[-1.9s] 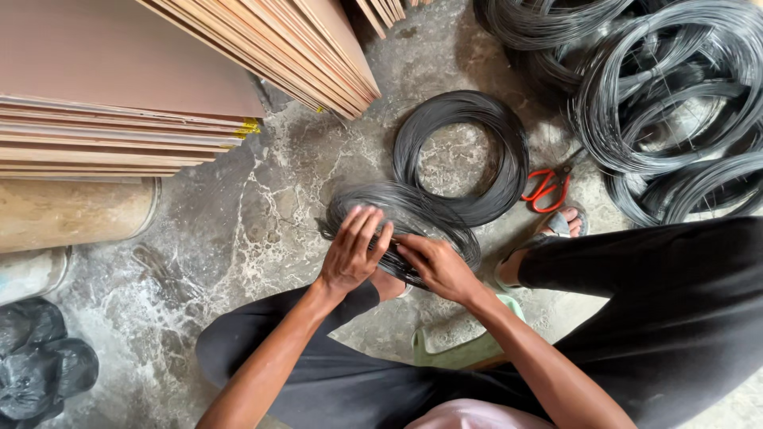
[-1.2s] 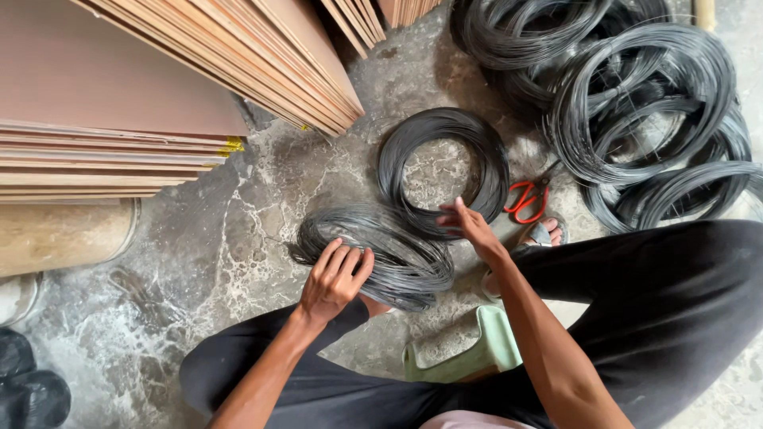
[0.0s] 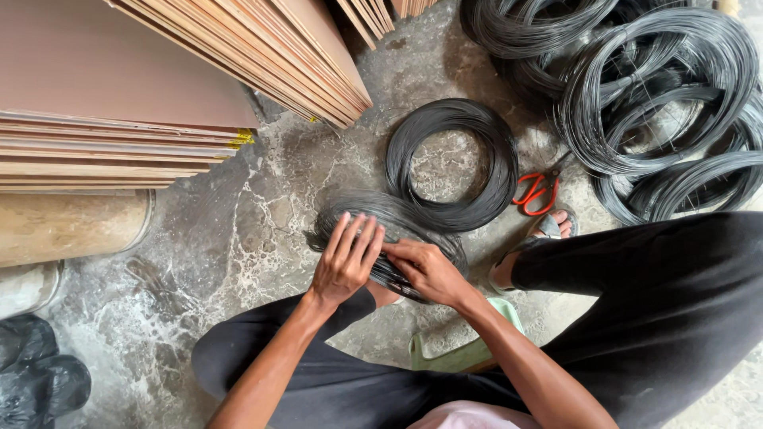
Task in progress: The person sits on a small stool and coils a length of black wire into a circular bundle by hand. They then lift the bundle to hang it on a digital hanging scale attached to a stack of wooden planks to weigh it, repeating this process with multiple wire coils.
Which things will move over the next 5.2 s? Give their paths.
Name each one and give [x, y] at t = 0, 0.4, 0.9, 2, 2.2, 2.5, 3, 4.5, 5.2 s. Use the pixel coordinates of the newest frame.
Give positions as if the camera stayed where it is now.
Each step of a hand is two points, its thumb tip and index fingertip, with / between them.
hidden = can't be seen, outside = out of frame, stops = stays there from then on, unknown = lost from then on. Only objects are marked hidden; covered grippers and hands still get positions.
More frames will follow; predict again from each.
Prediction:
loosely wound black wire bundle: [389, 243] [382, 244] [377, 244] [382, 235] [379, 234] [377, 236] [388, 244] [383, 245] [372, 239]
right hand: [391, 259]/[379, 257] [452, 200]/[497, 170] [452, 160]/[444, 155] [462, 183]/[459, 188] [467, 159]/[458, 156] [409, 219]/[398, 213] [380, 276]/[382, 233] [399, 255]/[388, 240] [458, 186]/[452, 194]

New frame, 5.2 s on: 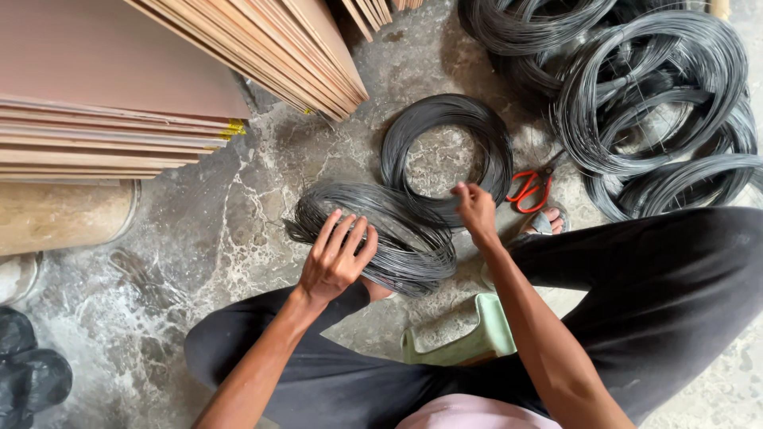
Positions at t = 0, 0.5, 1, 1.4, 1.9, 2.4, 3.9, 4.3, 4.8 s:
loosely wound black wire bundle: [373, 236] [370, 240] [390, 230] [388, 230] [378, 233] [393, 226] [372, 240] [356, 243] [277, 222]
left hand: [371, 234]/[371, 231] [373, 239]/[372, 233] [369, 223]/[364, 226] [376, 223]/[380, 219] [369, 226]/[374, 224] [377, 224]/[379, 217] [344, 186]/[339, 180] [319, 159]/[311, 138] [167, 62]/[126, 68]
right hand: [455, 183]/[449, 191] [473, 165]/[462, 154] [393, 241]/[381, 228] [443, 188]/[455, 176] [460, 152]/[454, 151] [393, 226]/[378, 211] [405, 207]/[412, 174] [387, 201]/[393, 168] unknown

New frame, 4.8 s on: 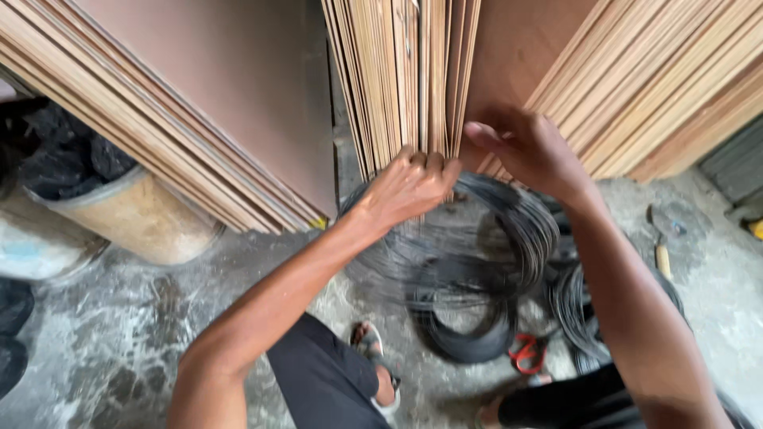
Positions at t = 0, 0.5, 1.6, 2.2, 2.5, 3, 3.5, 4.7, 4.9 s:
loosely wound black wire bundle: [451, 238] [417, 188] [400, 164] [396, 138] [401, 143] [398, 153] [414, 149] [405, 140] [405, 140]
left hand: [452, 177]/[438, 174] [422, 101]/[415, 115] [390, 75]/[383, 78] [379, 28]/[379, 38] [383, 38]/[380, 40] [377, 63]/[387, 61] [407, 88]/[398, 71] [419, 90]/[395, 20] [396, 88]/[392, 13]
right hand: [459, 130]/[466, 128] outside [399, 32]/[400, 11] [404, 36]/[402, 42] [407, 28]/[405, 42] [415, 44]/[417, 25] [433, 99]/[437, 54] [434, 101]/[452, 39] [430, 98]/[444, 34]

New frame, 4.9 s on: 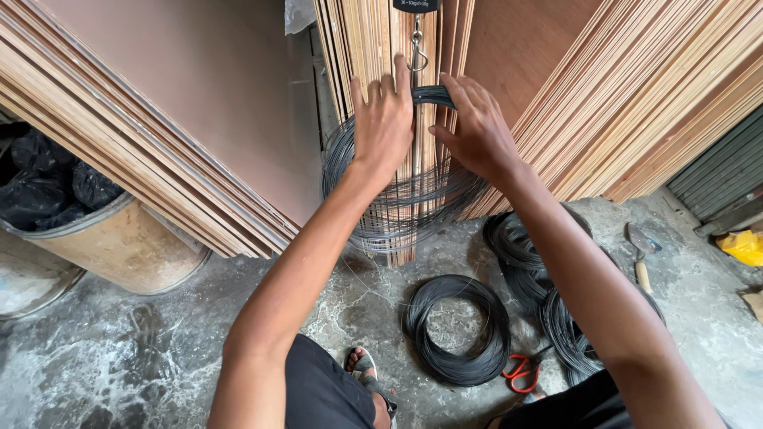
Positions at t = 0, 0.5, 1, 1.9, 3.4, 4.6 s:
loosely wound black wire bundle: [409, 169] [405, 171] [402, 155] [408, 182] [430, 300] [428, 316]
left hand: [398, 120]/[398, 54] [391, 99]/[400, 86] [382, 64]/[391, 57] [382, 105]/[396, 88] [424, 280]/[413, 272] [424, 311]/[417, 304]
right hand: [432, 131]/[446, 74] [426, 57]/[456, 17] outside [405, 21]/[413, 2] [481, 313]/[481, 314] [481, 316]/[482, 318]

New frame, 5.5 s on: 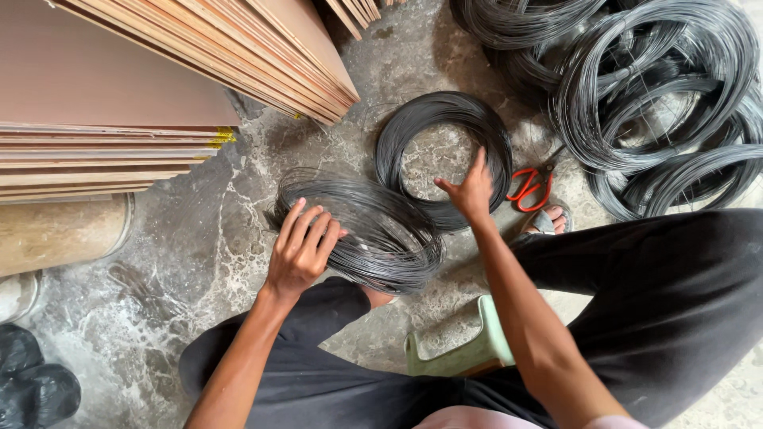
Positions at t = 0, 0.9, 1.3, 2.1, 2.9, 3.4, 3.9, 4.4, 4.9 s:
loosely wound black wire bundle: [358, 234] [378, 223] [376, 234] [368, 235] [369, 242] [378, 226] [374, 226] [365, 217] [366, 226]
left hand: [347, 227]/[334, 222] [370, 222]/[381, 209] [367, 233]/[373, 222] [359, 230]/[364, 222] [358, 234]/[366, 230] [370, 219]/[372, 207] [361, 228]/[368, 225] [354, 229]/[361, 228] [352, 230]/[359, 229]
right hand: [434, 178]/[483, 147] [374, 250]/[362, 243] [433, 187]/[473, 159] [412, 204]/[426, 176] [459, 144]/[450, 135] [394, 247]/[383, 242] [465, 175]/[502, 146] [480, 169]/[501, 155] [482, 162]/[489, 164]

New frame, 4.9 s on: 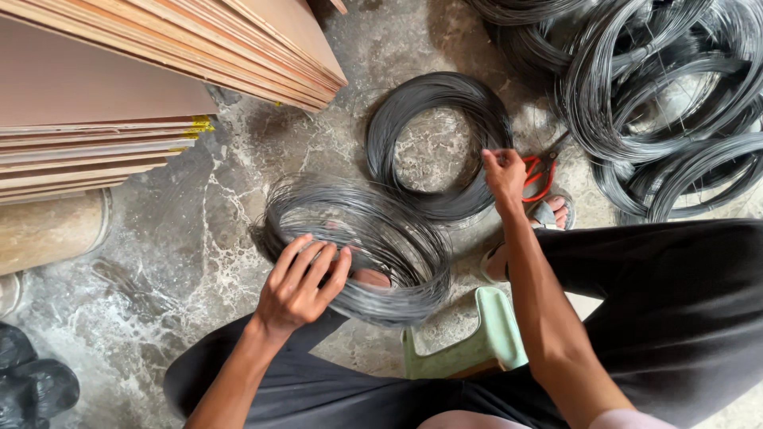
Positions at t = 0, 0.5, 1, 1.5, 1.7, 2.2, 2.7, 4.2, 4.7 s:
loosely wound black wire bundle: [356, 249] [371, 236] [368, 246] [372, 239] [371, 241] [363, 252] [372, 246] [361, 258] [361, 249]
left hand: [341, 255]/[348, 253] [364, 239]/[365, 229] [354, 242]/[362, 242] [349, 237]/[365, 237] [356, 241]/[360, 237] [353, 254]/[360, 249] [359, 244]/[361, 228] [343, 261]/[361, 250] [347, 251]/[354, 246]
right hand: [482, 152]/[490, 154] [372, 261]/[367, 253] [443, 164]/[448, 162] [380, 263]/[370, 255] [378, 260]/[373, 261] [460, 159]/[459, 162] [387, 268]/[375, 259] [414, 207]/[404, 198] [385, 260]/[387, 250]

